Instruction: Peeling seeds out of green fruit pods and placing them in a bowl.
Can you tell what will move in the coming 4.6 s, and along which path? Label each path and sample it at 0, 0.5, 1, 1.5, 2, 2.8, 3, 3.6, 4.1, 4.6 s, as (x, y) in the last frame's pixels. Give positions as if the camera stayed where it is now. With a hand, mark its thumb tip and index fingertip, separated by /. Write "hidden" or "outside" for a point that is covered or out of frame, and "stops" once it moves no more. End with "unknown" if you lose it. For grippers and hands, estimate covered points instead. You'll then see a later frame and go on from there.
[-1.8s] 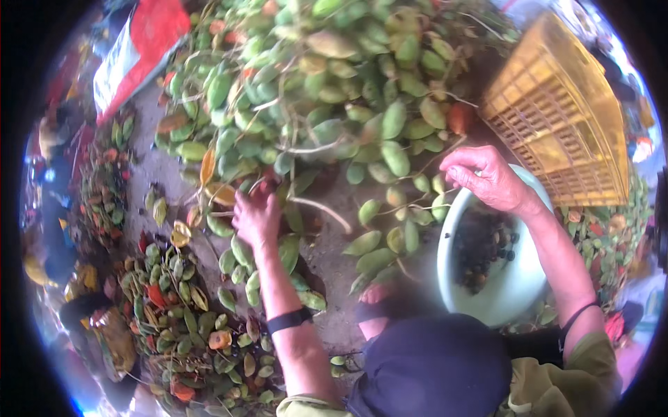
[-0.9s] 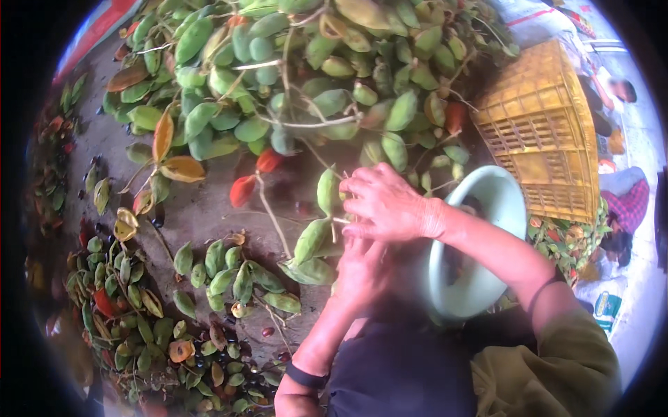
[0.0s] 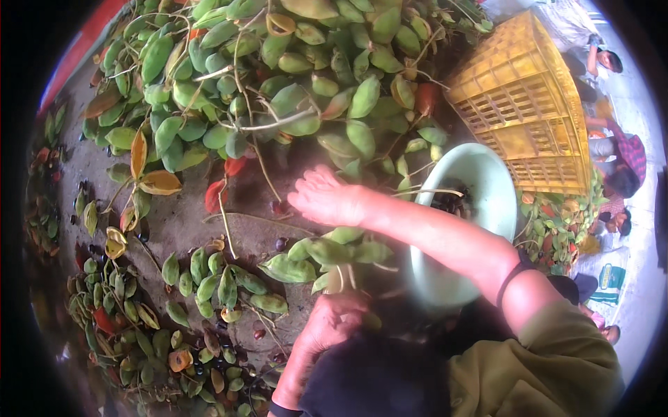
pair of red pods on a stem: (224, 181) (224, 181) (224, 181) (224, 181) (257, 187) (320, 210) stops
branching cluster of green pods: (329, 255) (348, 244) stops
left hand: (359, 317)/(366, 310) (275, 255)/(274, 240) (270, 245)/(272, 234) (231, 232)/(224, 203) (257, 202)/(252, 184) (307, 171)/(305, 136) (313, 165)/(304, 134) (314, 165)/(318, 145) (418, 223)/(439, 203) (317, 195)/(317, 189)
right hand: (312, 210)/(303, 201) (311, 156)/(309, 154) (320, 180)/(314, 174) (445, 206)/(439, 200) (329, 167)/(325, 146) (354, 177)/(352, 161) (335, 164)/(329, 130) (322, 162)/(320, 135) (458, 210)/(455, 211) (353, 184)/(357, 174)

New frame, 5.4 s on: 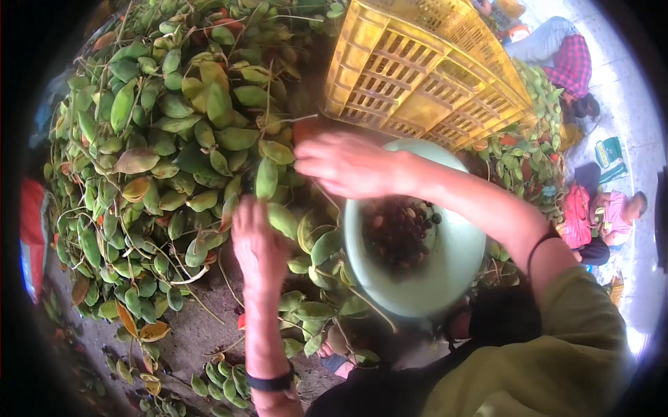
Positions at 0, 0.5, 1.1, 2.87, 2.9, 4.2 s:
sprig with two large green pods: (271, 165) (271, 165) (271, 165) (345, 148) (353, 144) hidden
left hand: (262, 227)/(260, 197) (272, 259)/(273, 241) (317, 309)/(336, 288) (257, 199)/(245, 166) (268, 195)/(253, 156) (278, 250)/(284, 228)
right hand: (326, 180)/(311, 171) (307, 217)/(293, 203) (309, 200)/(306, 195) (372, 139)/(348, 159) (380, 136)/(355, 156) (479, 4)/outside

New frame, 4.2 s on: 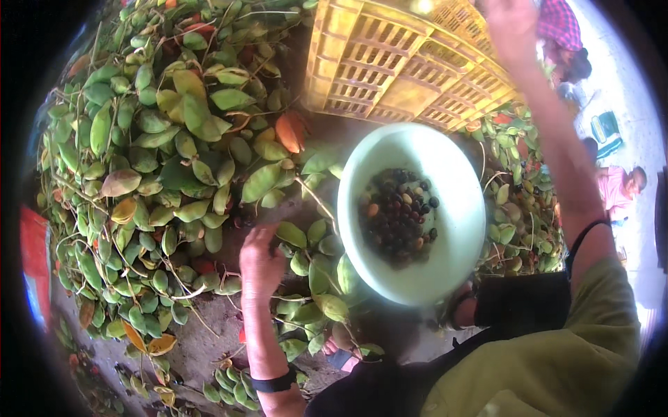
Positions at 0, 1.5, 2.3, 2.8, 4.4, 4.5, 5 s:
left hand: (275, 249)/(279, 226) (253, 231)/(234, 210) (265, 215)/(247, 191) (300, 216)/(292, 195) (246, 222)/(233, 212) (246, 222)/(233, 213) (297, 236)/(293, 221)
right hand: outside (278, 199)/(259, 170) (267, 215)/(247, 198) (322, 214)/(300, 195) (262, 206)/(257, 199) (263, 211)/(257, 203) (418, 212)/(405, 214)

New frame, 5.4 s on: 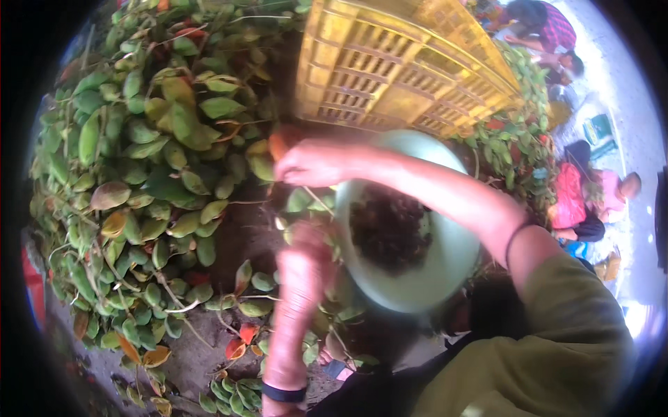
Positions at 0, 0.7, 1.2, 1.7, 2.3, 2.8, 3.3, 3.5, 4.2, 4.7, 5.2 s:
large orange-red pod: (282, 144) (282, 144) (282, 144) (282, 144) (282, 144) (282, 144) (302, 126) (299, 147) hidden hidden hidden
left hand: (317, 250)/(326, 227) (255, 239)/(256, 232) (261, 215)/(265, 195) (267, 183)/(269, 177) (334, 243)/(337, 224) (261, 171)/(267, 149) (278, 210)/(270, 175) (301, 185)/(277, 154) (227, 182)/(228, 167) (265, 169)/(264, 166) (264, 181)/(258, 165)
right hand: (290, 182)/(285, 181) (309, 170)/(309, 171) (298, 165)/(294, 162) (282, 175)/(276, 170) (282, 192)/(281, 185) (311, 145)/(304, 131) (315, 123)/(315, 129) (314, 123)/(310, 151) outside (283, 151)/(283, 151) (287, 166)/(276, 160)

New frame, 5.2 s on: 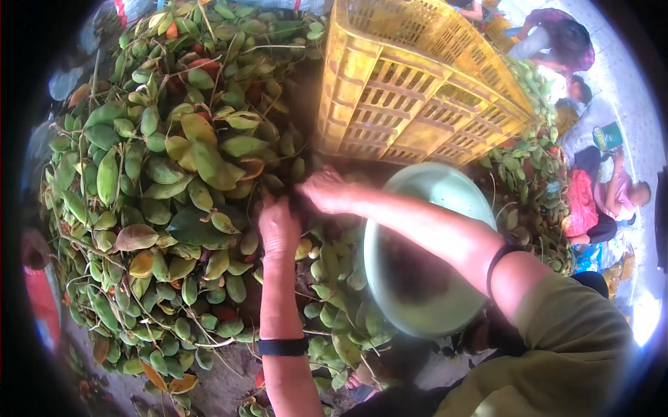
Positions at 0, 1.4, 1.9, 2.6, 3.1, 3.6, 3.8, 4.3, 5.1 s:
broad green leaf on a twig: hidden hidden hidden (380, 240) (356, 232) (329, 223) (329, 223) (329, 223) (315, 218)
left hand: (291, 213)/(285, 197) (285, 291)/(278, 276) (301, 266)/(292, 244) (283, 267)/(279, 248) (282, 286)/(275, 270) (285, 303)/(281, 291) (301, 301)/(300, 296) (331, 261)/(328, 220) (299, 262)/(303, 235)
right hand: (314, 197)/(302, 191) (338, 203)/(336, 203) (270, 232)/(261, 220) (415, 230)/(405, 224) (299, 242)/(298, 235) (314, 217)/(301, 216) (407, 220)/(396, 225) (340, 230)/(333, 220) (323, 190)/(320, 191)

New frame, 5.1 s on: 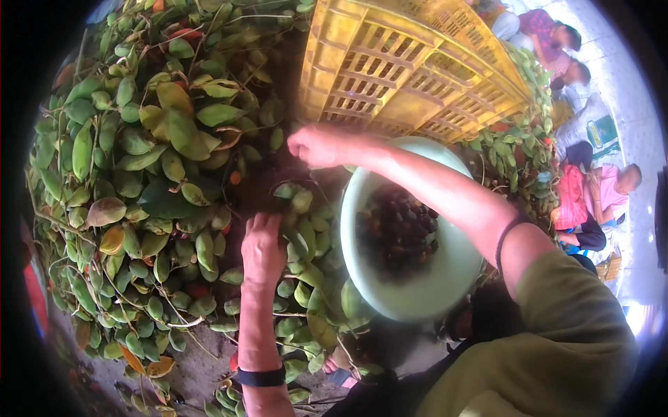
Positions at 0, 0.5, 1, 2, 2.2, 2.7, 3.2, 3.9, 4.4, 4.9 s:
pair of red pods on a stem: (235, 361) (235, 361) (235, 361) (235, 361) (247, 362) (234, 376) (233, 404) (240, 360) (235, 358) (314, 311)
branching cluster of green pods: (313, 323) (322, 312) (310, 326) stops
broad green leaf on a twig: (289, 192) (333, 294) (273, 234) (273, 234) (273, 234) (259, 193) (243, 195) stops
small yellow pod: (282, 222) (282, 222) (282, 222) (282, 222) (282, 222) (282, 222) (275, 240) (273, 236) (250, 233) (250, 233)
left hand: (273, 239)/(277, 210) (313, 297)/(317, 279) (320, 349)/(324, 329) (300, 379)/(299, 371) (258, 360)/(246, 351) (233, 358)/(221, 348) (219, 384)/(216, 372) (247, 349)/(224, 329) (248, 336)/(227, 327) (353, 311)/(320, 280)
right hand: (299, 163)/(297, 164) (319, 181)/(313, 182) (281, 207)/(275, 205) (355, 245)/(357, 241) (304, 248)/(305, 249) (296, 222)/(290, 218) (302, 237)/(300, 233) (297, 257)/(298, 249) (281, 226)/(293, 221) (328, 321)/(293, 278)

